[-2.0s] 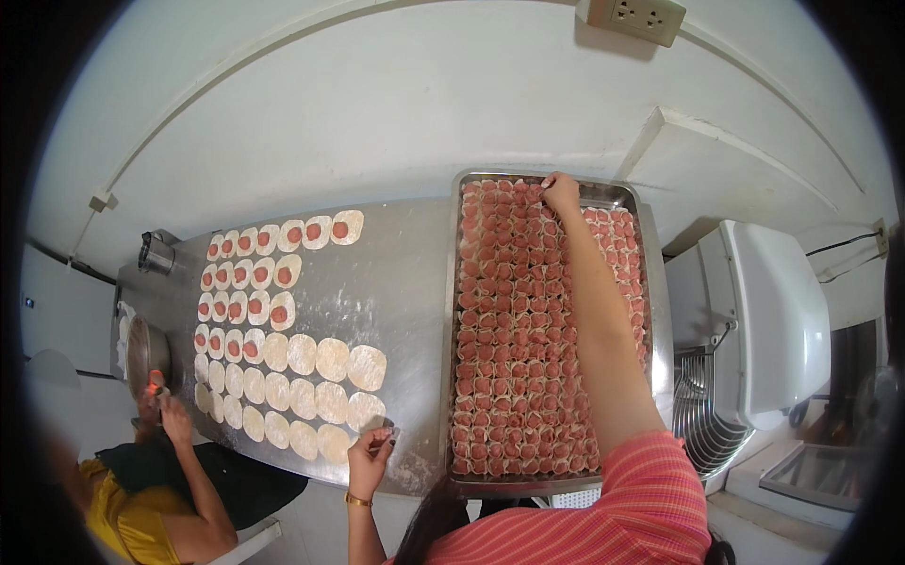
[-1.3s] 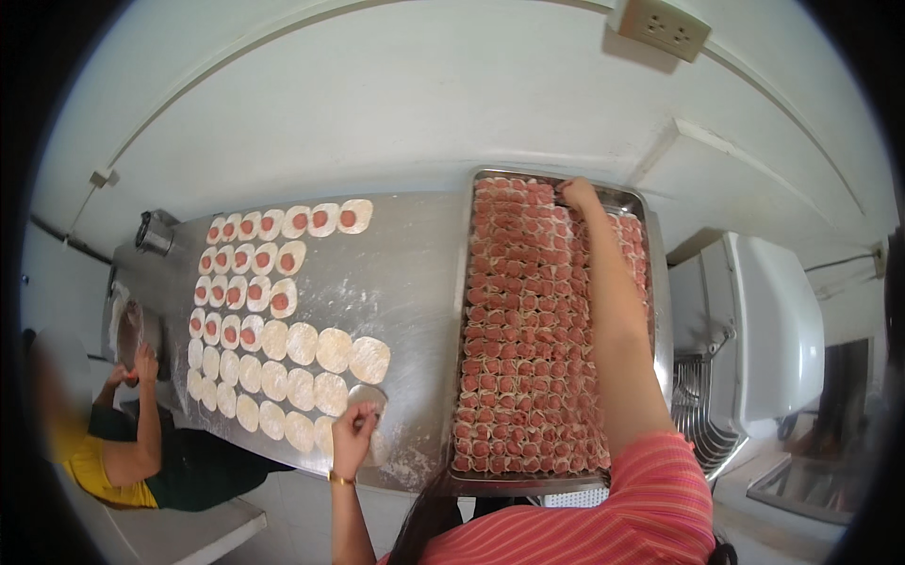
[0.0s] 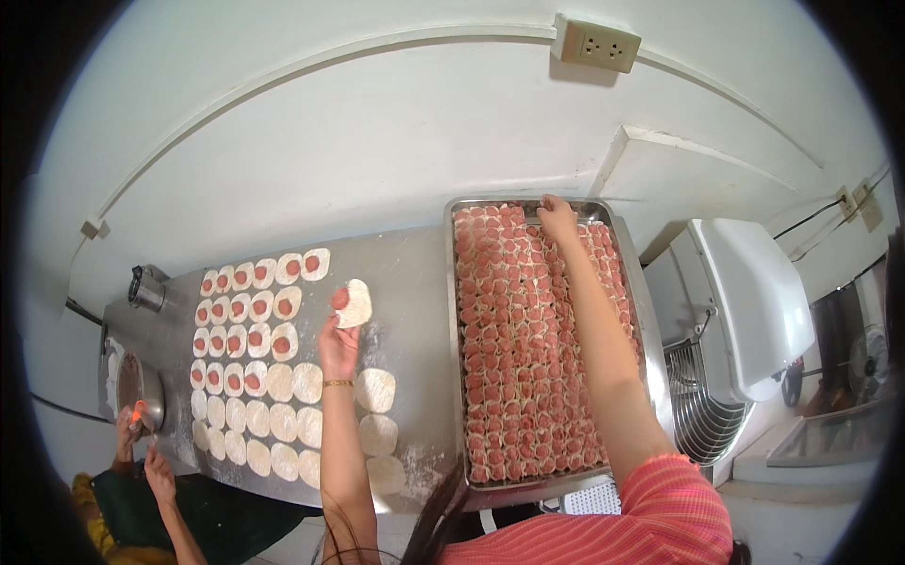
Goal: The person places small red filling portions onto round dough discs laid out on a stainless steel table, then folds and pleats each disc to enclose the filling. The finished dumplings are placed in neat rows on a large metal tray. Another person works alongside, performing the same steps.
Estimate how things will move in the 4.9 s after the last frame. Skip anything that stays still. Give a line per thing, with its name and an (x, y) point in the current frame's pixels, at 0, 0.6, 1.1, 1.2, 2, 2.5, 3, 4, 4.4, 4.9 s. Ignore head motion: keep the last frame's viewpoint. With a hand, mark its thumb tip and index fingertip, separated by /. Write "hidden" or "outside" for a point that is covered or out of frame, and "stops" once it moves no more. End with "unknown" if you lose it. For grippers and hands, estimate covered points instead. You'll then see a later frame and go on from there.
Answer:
dough disc with red filling: (349, 302) (401, 477) (418, 489) (420, 491) (424, 489) (428, 490) (427, 485) stops
left hand: (330, 320)/(333, 306) (387, 487)/(380, 463) (409, 490)/(409, 475) (410, 490)/(409, 479) (421, 493)/(416, 488) (431, 493)/(422, 480) (429, 489)/(420, 483) (431, 489)/(423, 479) (431, 483)/(422, 473) (308, 397)/(305, 393)
right hand: (531, 214)/(531, 203) (426, 469)/(422, 464) (434, 488)/(428, 475) (433, 488)/(429, 475) (440, 488)/(430, 476) (442, 488)/(430, 479) (442, 482)/(428, 474) stops

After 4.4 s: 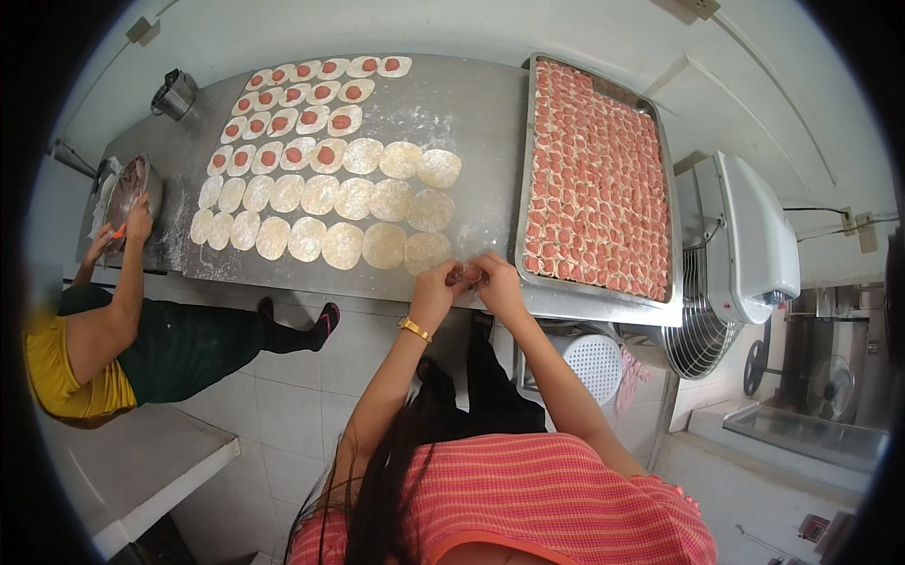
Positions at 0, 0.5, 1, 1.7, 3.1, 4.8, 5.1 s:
dough disc with red filling: (468, 275) (478, 270) (619, 146) (590, 98) hidden hidden hidden
dough disc with red filling: (356, 90) (356, 90) (356, 90) (352, 92) (530, 147) (472, 286) (470, 283)
left hand: (467, 283)/(460, 269) (361, 170)/(358, 167) (332, 114)/(320, 120) (314, 109)/(312, 115) (467, 180)/(476, 169) (454, 291)/(453, 282) (457, 291)/(453, 282)
right hand: (480, 277)/(471, 263) (484, 277)/(475, 260) (620, 157)/(617, 135) (593, 101)/(590, 99) (549, 124)/(538, 123) (483, 288)/(486, 255) (483, 291)/(480, 259)

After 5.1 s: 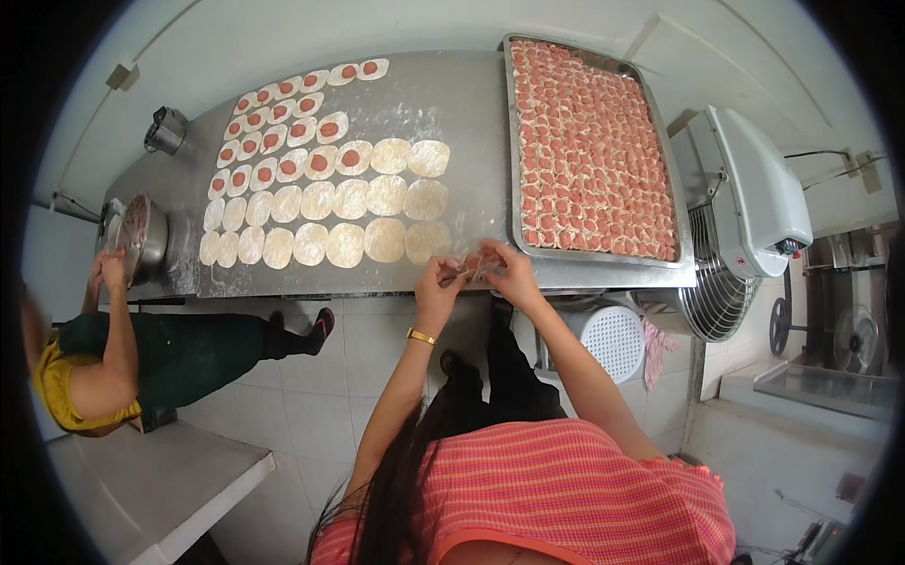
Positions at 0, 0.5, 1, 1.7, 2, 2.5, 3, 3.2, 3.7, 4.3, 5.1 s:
dough disc with red filling: (471, 264) (470, 269) (468, 265) (473, 265) (473, 263) (484, 242) (603, 68) (584, 68) (570, 69) (568, 67) (595, 65)
left hand: (463, 276)/(457, 268) (467, 279)/(463, 263) (473, 278)/(459, 269) (471, 271)/(460, 263) (468, 273)/(461, 261) (442, 278)/(437, 266) (413, 287)/(410, 279) (420, 293)/(416, 285) (442, 288)/(437, 279) (449, 270)/(442, 260) (518, 105)/(523, 95)
right hand: (488, 273)/(481, 241) (494, 274)/(481, 254) (489, 264)/(475, 251) (492, 266)/(480, 251) (486, 267)/(474, 250) (495, 245)/(484, 227) (604, 71)/(604, 66) (587, 70)/(587, 66) (569, 69)/(574, 71) (568, 70)/(570, 69) (597, 66)/(597, 64)

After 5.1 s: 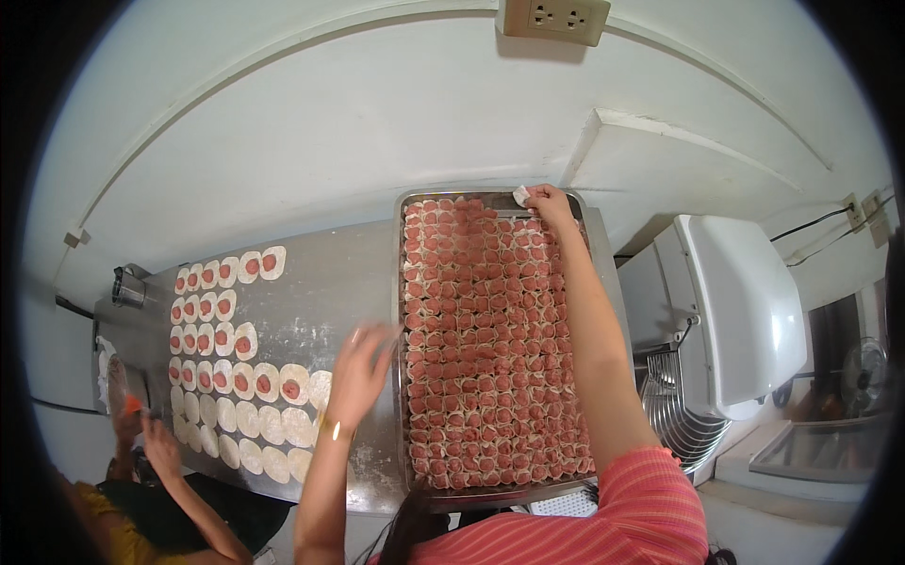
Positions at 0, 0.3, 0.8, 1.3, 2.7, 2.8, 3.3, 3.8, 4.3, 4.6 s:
dough disc with red filling: (523, 196) (533, 198) (517, 200) (504, 204) (496, 208) (488, 209) hidden hidden hidden hidden
dough disc with red filling: (271, 263) (271, 263) (271, 263) (271, 263) (271, 263) (271, 263) (271, 263) (259, 277) (269, 289) (332, 407)
left hand: (389, 348)/(395, 330) (468, 212)/(476, 202) (484, 213)/(479, 207) (483, 211)/(476, 211) (399, 268)/(405, 248) (384, 297)/(389, 276) (322, 334)/(326, 323) (272, 279)/(267, 289) (259, 300)/(262, 288) (322, 414)/(329, 394)
right hand: (525, 200)/(526, 193) (533, 206)/(528, 189) (512, 205)/(515, 194) (504, 204)/(505, 199) (490, 209)/(494, 209) (488, 213)/(493, 212) (501, 207)/(505, 213) (537, 201)/(532, 201) (521, 258)/(515, 249) (378, 404)/(370, 397)

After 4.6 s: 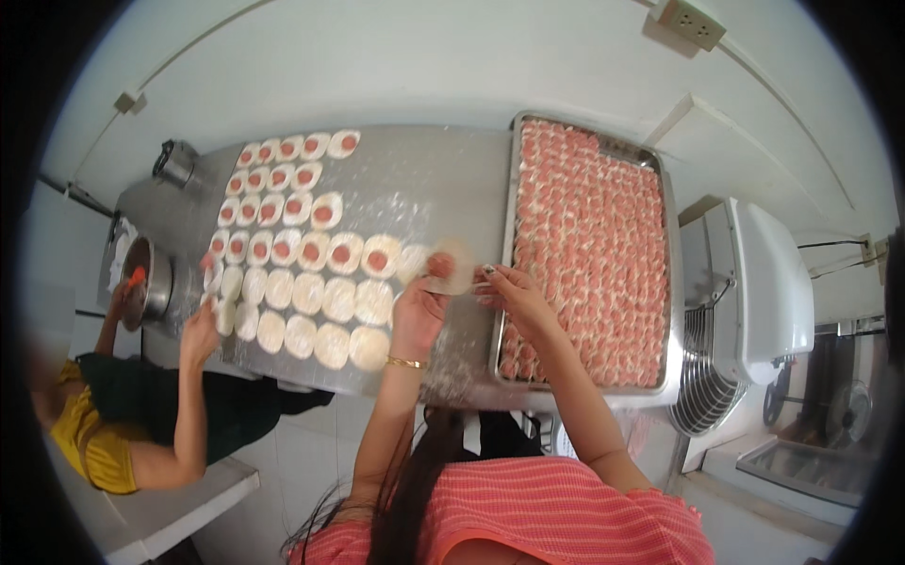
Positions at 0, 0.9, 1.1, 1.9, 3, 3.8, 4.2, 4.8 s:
dough disc with red filling: (447, 267) (435, 381) (432, 382) (439, 391) (443, 394) (442, 391) (444, 385) (430, 378)
left hand: (421, 281)/(431, 263) (424, 378)/(427, 368) (427, 384)/(425, 377) (441, 392)/(432, 385) (444, 396)/(434, 385) (444, 393)/(437, 382) (441, 385)/(435, 371) (425, 364)/(438, 358)
right hand: (491, 273)/(479, 269) (452, 381)/(450, 366) (452, 382)/(451, 365) (457, 386)/(450, 373) (462, 387)/(452, 376) (463, 386)/(451, 374) (460, 385)/(448, 367) (438, 378)/(435, 369)

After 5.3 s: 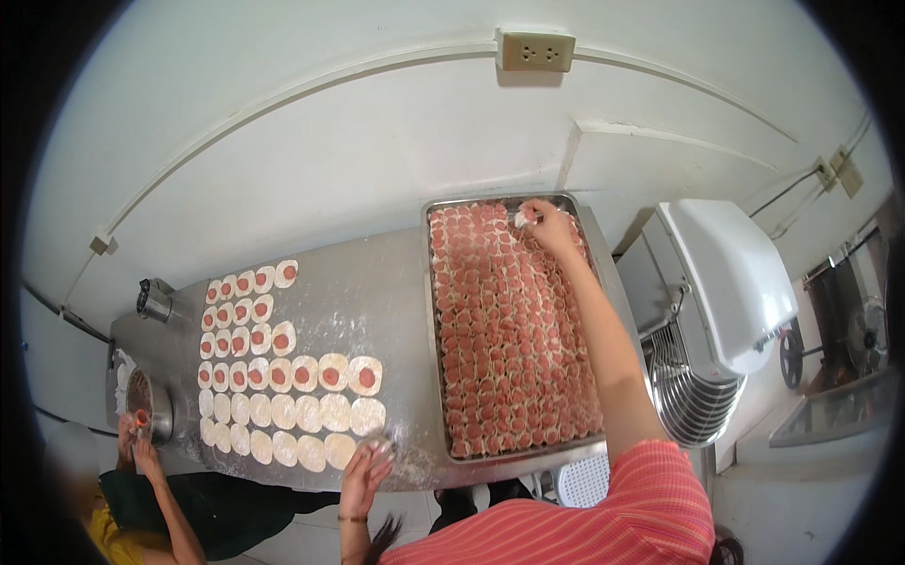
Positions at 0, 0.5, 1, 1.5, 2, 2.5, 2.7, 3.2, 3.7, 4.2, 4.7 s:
dough disc with red filling: (525, 216) (512, 209) (513, 212) (510, 213) (506, 212) (511, 213) hidden hidden hidden hidden hidden
dough disc with red filling: (365, 376) (365, 376) (365, 376) (365, 376) (365, 376) (365, 376) (365, 376) (365, 376) (365, 376) (367, 377) (386, 405)
left hand: (366, 457)/(372, 447) (365, 510)/(364, 503) (377, 503)/(377, 495) (377, 506)/(378, 498) (378, 508)/(378, 501) (377, 507)/(379, 502) (376, 507)/(380, 504) (314, 461)/(316, 458) (256, 317)/(256, 321) (369, 390)/(362, 389) (382, 414)/(379, 401)
right hand: (523, 228)/(522, 211) (516, 215)/(512, 211) (518, 219)/(511, 216) (517, 217)/(506, 214) (509, 216)/(499, 215) (518, 217)/(509, 215) (520, 216)/(509, 212) (543, 199)/(532, 195) (426, 296)/(409, 291) (397, 379)/(400, 370) (409, 402)/(412, 380)

